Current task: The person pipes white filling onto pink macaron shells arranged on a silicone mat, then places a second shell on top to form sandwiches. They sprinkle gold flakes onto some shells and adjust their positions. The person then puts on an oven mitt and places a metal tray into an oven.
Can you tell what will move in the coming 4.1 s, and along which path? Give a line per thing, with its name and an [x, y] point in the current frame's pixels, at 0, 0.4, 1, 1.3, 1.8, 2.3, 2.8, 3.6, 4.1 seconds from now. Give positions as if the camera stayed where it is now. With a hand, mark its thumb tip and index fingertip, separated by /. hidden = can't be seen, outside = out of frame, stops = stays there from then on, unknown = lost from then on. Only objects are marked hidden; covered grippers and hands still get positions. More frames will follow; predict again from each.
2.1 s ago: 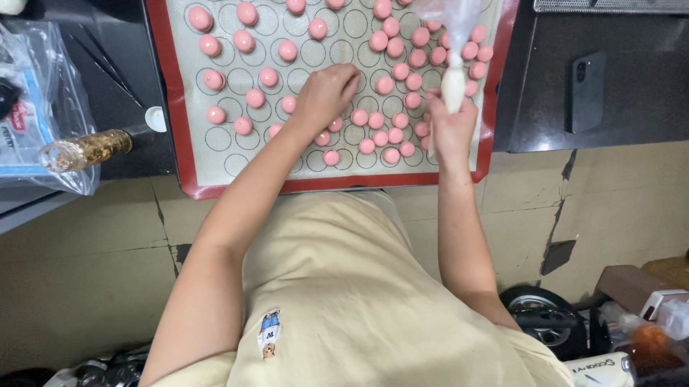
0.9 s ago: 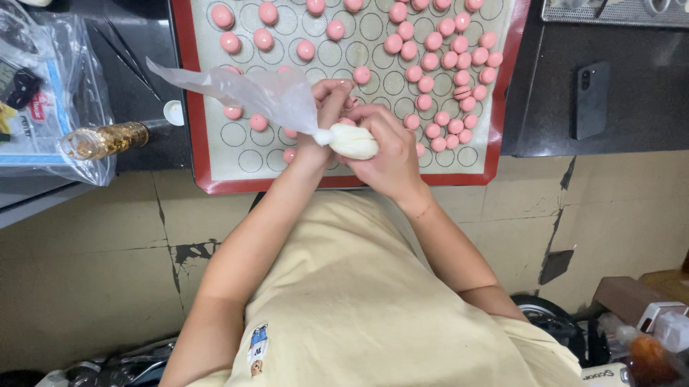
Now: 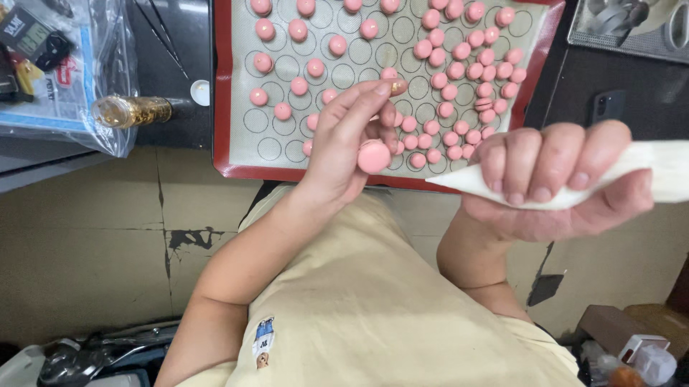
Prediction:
piping bag of white filling: [581, 177] [572, 172] [570, 128] [540, 142] [547, 118] [554, 100] [585, 72] [544, 107] [544, 107]
pink macaron: [374, 157] [401, 165] hidden hidden hidden hidden [330, 145] hidden hidden
piece of gold leaf: [397, 86] [430, 91] [427, 100] [432, 103] [428, 100] [436, 112] [350, 88] [412, 124] [406, 130]
left hand: [379, 88]/[404, 89] [411, 95]/[434, 91] [416, 117]/[430, 98] [425, 120]/[438, 94] [425, 127]/[434, 95] [424, 128]/[431, 111] [343, 92]/[349, 89] [405, 133]/[407, 122] [406, 139]/[411, 120]
right hand: [650, 172]/[577, 178] [631, 167]/[567, 175] [466, 108]/[513, 116] [442, 113]/[492, 111] [440, 122]/[492, 125] [451, 115]/[497, 113] [569, 71]/[581, 77] [415, 134]/[418, 119] [416, 136]/[417, 129]

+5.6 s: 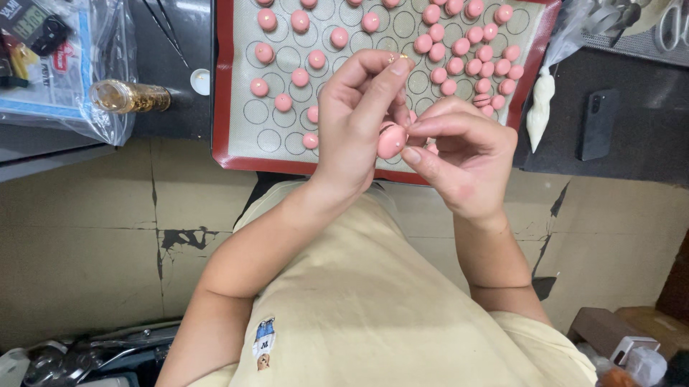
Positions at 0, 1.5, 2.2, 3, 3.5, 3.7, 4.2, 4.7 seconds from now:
pink macaron: [390, 141] [394, 148] [395, 147] [446, 103] [455, 91] [404, 97] stops
piece of gold leaf: [402, 58] [407, 67] [408, 69] [376, 77] [348, 105] [343, 111] [378, 137] [386, 143]
left hand: [399, 68]/[405, 72] [405, 79]/[408, 81] [408, 80]/[410, 81] [377, 80]/[383, 85] [348, 111]/[350, 111] [344, 117]/[346, 117] [373, 147]/[377, 139] [381, 149]/[384, 142]
right hand: [404, 152]/[414, 130] [406, 152]/[430, 147] [407, 149]/[437, 141] [432, 112]/[464, 92] [445, 100]/[469, 76] [399, 106]/[413, 79] [398, 137]/[392, 129] [392, 145]/[393, 141]

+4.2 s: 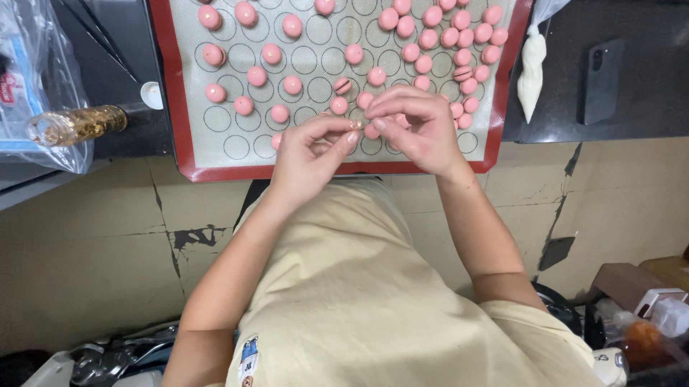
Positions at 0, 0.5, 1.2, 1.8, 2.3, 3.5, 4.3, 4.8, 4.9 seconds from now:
piece of gold leaf: [357, 125] [365, 132] [340, 131] [341, 131] [339, 132] [336, 130] [334, 130] [332, 129] [328, 131]
left hand: [354, 137]/[357, 127] [360, 139]/[364, 131] [338, 136]/[341, 129] [337, 138]/[341, 131] [337, 137]/[340, 131] [333, 137]/[335, 131] [332, 136]/[333, 128] [330, 136]/[331, 128] [326, 136]/[328, 128]
right hand: [378, 123]/[371, 116] [372, 133]/[373, 128] [434, 65]/[436, 65] [430, 64]/[435, 63] [431, 67]/[434, 64] [433, 67]/[434, 61] [437, 66]/[438, 62] [435, 60]/[440, 56] [435, 62]/[440, 57]

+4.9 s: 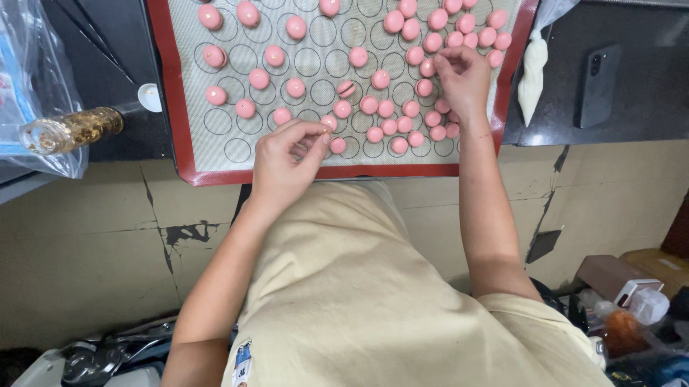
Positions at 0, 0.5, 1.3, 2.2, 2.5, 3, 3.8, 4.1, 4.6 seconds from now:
piping bag of white filling: [533, 75] [533, 75] [533, 75] [533, 75] [533, 75] [533, 75] [606, 65] [521, 23] [468, 6]
pink macaron: [427, 68] [383, 56] [316, 60] stops
pink macaron: [346, 89] [346, 89] [347, 80] [343, 75] [343, 75] [343, 75] [343, 75] [343, 75] hidden
piece of gold leaf: [328, 131] [285, 138] [270, 147] [278, 150] [322, 144] hidden hidden hidden hidden
left hand: [327, 137]/[328, 129] [285, 142]/[289, 135] [270, 153]/[271, 147] [279, 156]/[280, 150] [317, 153]/[327, 143] [282, 151]/[282, 139] [215, 155]/[206, 140] [362, 84]/[342, 14] [381, 47]/outside
right hand: [434, 60]/[438, 54] [381, 66]/[391, 45] [382, 96]/[361, 76] [401, 97]/[402, 79] [387, 127]/[384, 121] [467, 96]/[457, 97] [607, 58]/[605, 42] outside/[533, 7] outside/[447, 8]

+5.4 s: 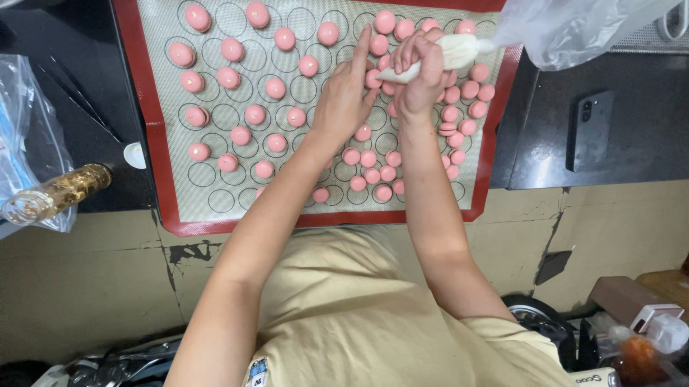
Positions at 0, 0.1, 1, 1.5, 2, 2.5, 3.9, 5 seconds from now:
piping bag of white filling: [447, 54] [447, 54] [465, 18] [458, 28] [466, 0] [464, 5] [478, 51] [468, 80]
left hand: [378, 89]/[365, 25] [377, 90]/[365, 26] [386, 57]/outside [383, 57]/outside [392, 39]/outside [391, 39]/outside [386, 81]/[398, 7] [385, 99]/[402, 36]
right hand: [423, 40]/[420, 55] [422, 41]/[419, 56] outside/[442, 14] [437, 12]/[432, 22] outside outside [461, 34]/[453, 48] [448, 66]/[443, 78]

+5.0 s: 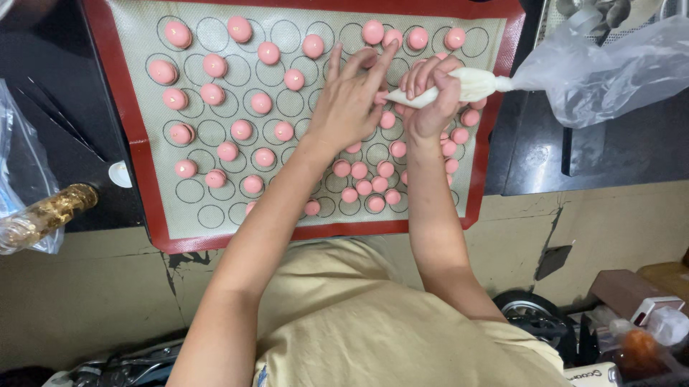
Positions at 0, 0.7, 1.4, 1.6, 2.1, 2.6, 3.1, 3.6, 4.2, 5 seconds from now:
piping bag of white filling: [461, 86] [483, 108] [491, 90] [486, 79] [504, 73] [507, 73] [513, 92] [504, 102] [514, 106] [490, 115]
left hand: [378, 103]/[394, 40] [399, 112]/[415, 52] [404, 90]/[409, 30] [405, 87]/[415, 23] [410, 79]/[421, 15] [412, 76]/[432, 12] [421, 92]/[448, 33] [414, 108]/[436, 47] [430, 103]/[449, 48] [378, 124]/[364, 67]
right hand: [441, 70]/[436, 81] [470, 88]/[462, 99] [475, 69]/[467, 81] [469, 59]/[459, 72] [489, 50]/[479, 63] [493, 51]/[481, 63] [497, 70]/[490, 77] [486, 84]/[477, 94] [503, 86]/[493, 95] [474, 99]/[464, 109]

